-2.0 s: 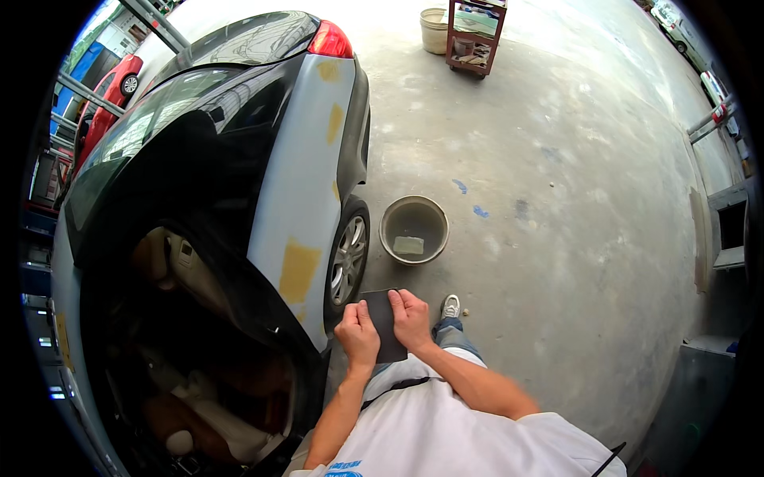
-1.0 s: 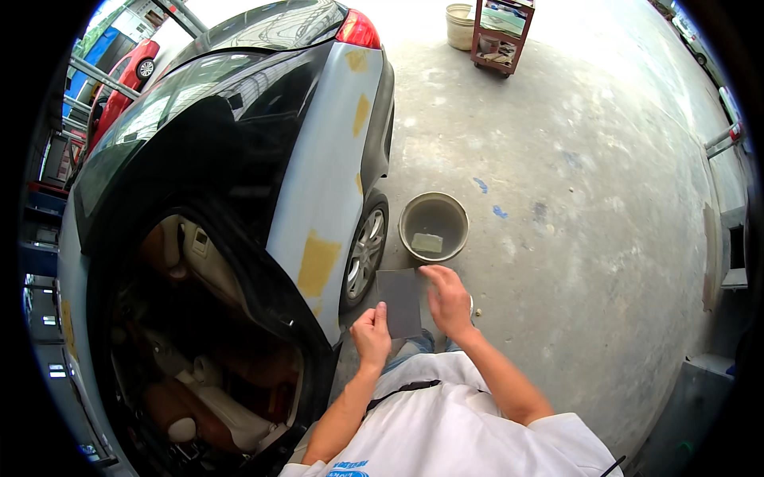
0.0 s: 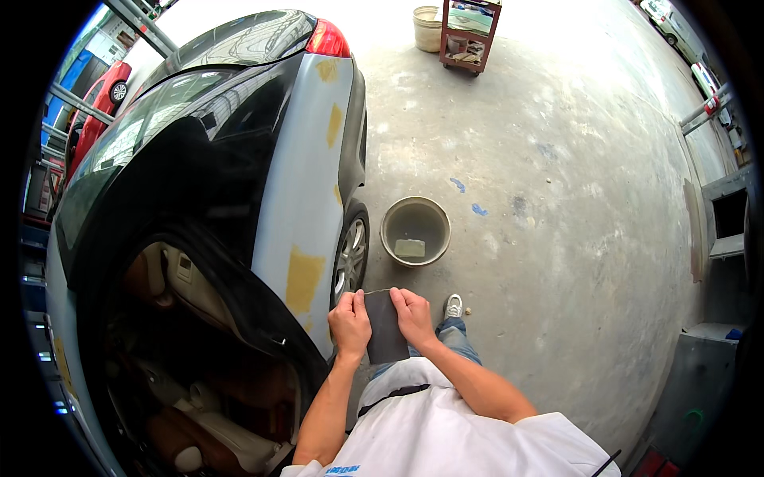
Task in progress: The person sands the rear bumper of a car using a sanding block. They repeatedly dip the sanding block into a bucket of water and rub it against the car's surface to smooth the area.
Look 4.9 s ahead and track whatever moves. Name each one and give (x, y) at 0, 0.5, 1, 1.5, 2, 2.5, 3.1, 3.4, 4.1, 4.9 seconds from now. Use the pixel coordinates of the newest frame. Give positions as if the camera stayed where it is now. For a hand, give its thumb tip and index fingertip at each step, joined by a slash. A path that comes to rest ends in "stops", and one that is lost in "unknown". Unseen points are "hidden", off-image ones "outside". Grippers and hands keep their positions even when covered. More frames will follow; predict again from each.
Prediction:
dark gray sandpaper sheet: (384, 326) (383, 298) (418, 237) (418, 248) (407, 220) (356, 125) (324, 94) (310, 107) (303, 137) (310, 109)
left hand: (360, 290)/(359, 305) (363, 294)/(359, 300) (247, 169)/(249, 144) (258, 181)/(254, 144) (267, 182)/(263, 151) (325, 107)/(324, 79) (204, 140)/(200, 106) (204, 150)/(198, 117) unknown
right hand: (390, 290)/(395, 305) (382, 289)/(379, 291) (417, 236)/(418, 240) (418, 242)/(416, 249) (409, 219)/(403, 217) (357, 122)/(347, 123) (327, 102)/(330, 77) (313, 119)/(310, 90) (302, 148)/(301, 120) (313, 122)/(309, 92)

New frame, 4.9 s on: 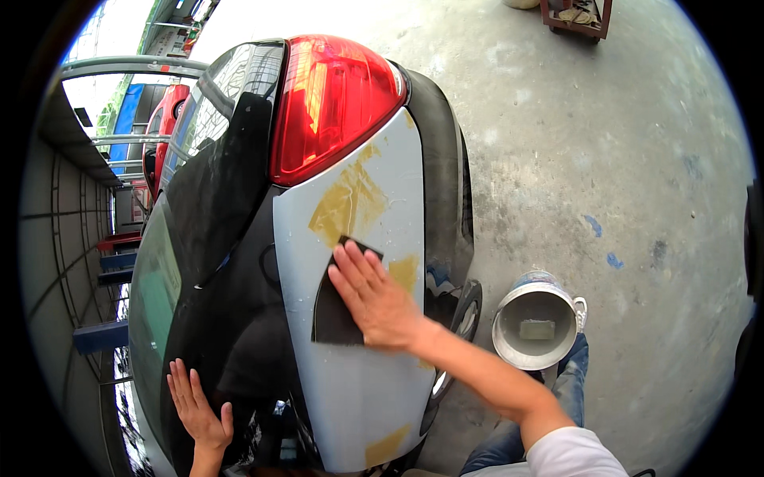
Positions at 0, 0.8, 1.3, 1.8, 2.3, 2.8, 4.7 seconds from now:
dark gray sandpaper sheet: (346, 293) (328, 237) (347, 296) (321, 259) (345, 293) (312, 267) (336, 266)
right hand: (361, 305)/(331, 265) (342, 262)/(326, 202) (353, 298)/(334, 250) (338, 280)/(307, 227) (353, 304)/(320, 257) (336, 280)/(290, 239) (346, 293)/(340, 229)

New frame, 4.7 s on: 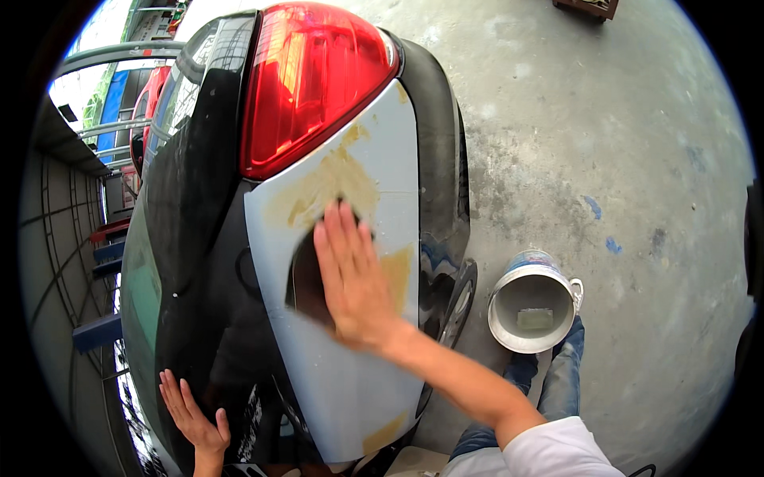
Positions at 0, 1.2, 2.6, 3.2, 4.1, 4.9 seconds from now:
dark gray sandpaper sheet: (323, 265) (303, 274) (330, 292) (329, 270) (506, 364) (517, 330)
right hand: (336, 292)/(325, 226) (275, 296)/(321, 227) (324, 302)/(323, 253) (310, 288)/(327, 230) (512, 374)/(492, 341) (514, 338)/(501, 338)

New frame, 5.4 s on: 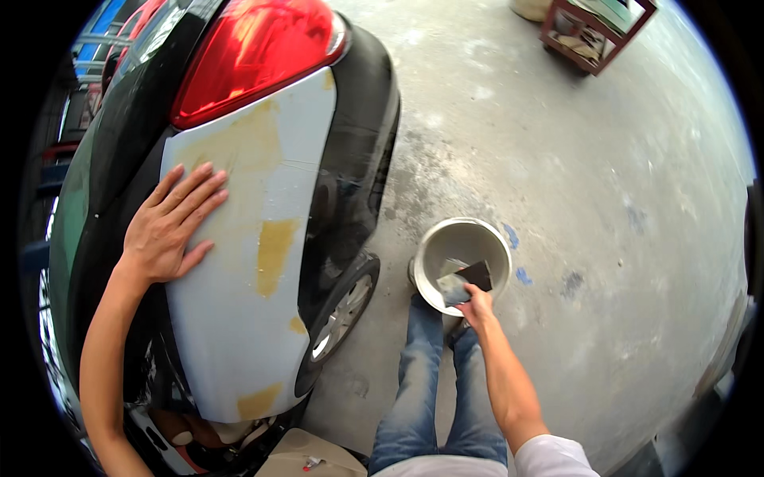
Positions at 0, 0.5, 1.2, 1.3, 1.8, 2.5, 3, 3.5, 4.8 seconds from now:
dark gray sandpaper sheet: (464, 284) (465, 259) (299, 205) (301, 213) (211, 222) (230, 178) (224, 228) (228, 185) (228, 183)
left hand: (202, 244)/(219, 187) (165, 249)/(174, 193) (231, 252)/(237, 198) (237, 226)/(246, 173) (198, 266)/(186, 215) (208, 271)/(176, 211) (208, 273)/(177, 215) (148, 196)/(111, 140) (149, 206)/(109, 139)
right hand: (464, 283)/(458, 275) (468, 248)/(465, 247) (294, 207)/(275, 191) (293, 214)/(282, 196) (198, 238)/(215, 176) (220, 202)/(231, 137) (217, 249)/(222, 190) (203, 206)/(239, 150) (231, 208)/(234, 147)

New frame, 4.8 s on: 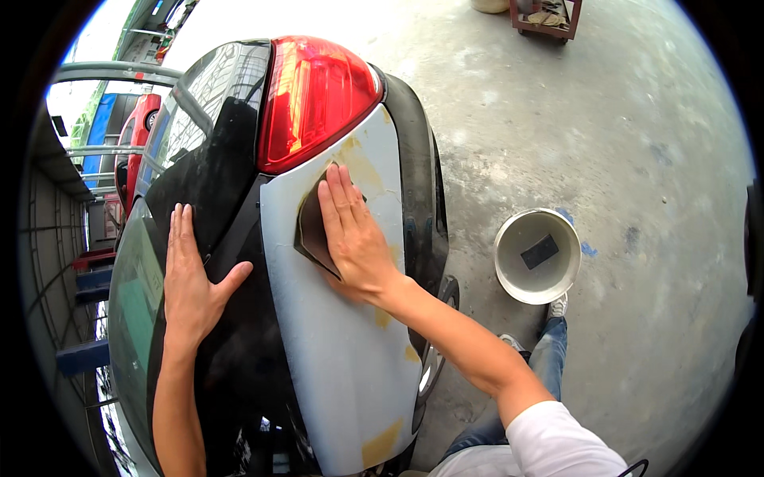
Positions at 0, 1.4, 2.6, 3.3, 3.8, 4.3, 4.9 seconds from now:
dark gray sandpaper sheet: (327, 224) (378, 230) (330, 203) (329, 269) (302, 247) (329, 255) (327, 239)
right hand: (333, 248)/(326, 189) (379, 242)/(350, 199) (296, 231)/(346, 156) (331, 277)/(328, 229) (319, 261)/(286, 214) (338, 270)/(308, 221) (309, 259)/(342, 195)

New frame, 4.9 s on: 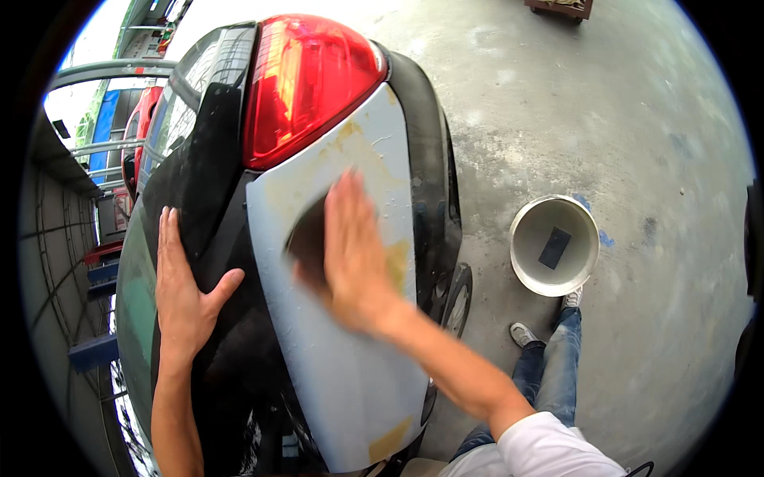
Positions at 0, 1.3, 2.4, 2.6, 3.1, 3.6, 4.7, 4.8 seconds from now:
dark gray sandpaper sheet: (322, 238) (347, 188) (324, 204) (341, 154) (363, 128) (338, 207) (542, 245) (543, 239)
right hand: (303, 260)/(336, 189) (319, 215)/(364, 147) (303, 237)/(327, 162) (320, 184)/(350, 128) (331, 167)/(369, 113) (310, 225)/(363, 161) (544, 240)/(533, 237) (544, 236)/(535, 236)

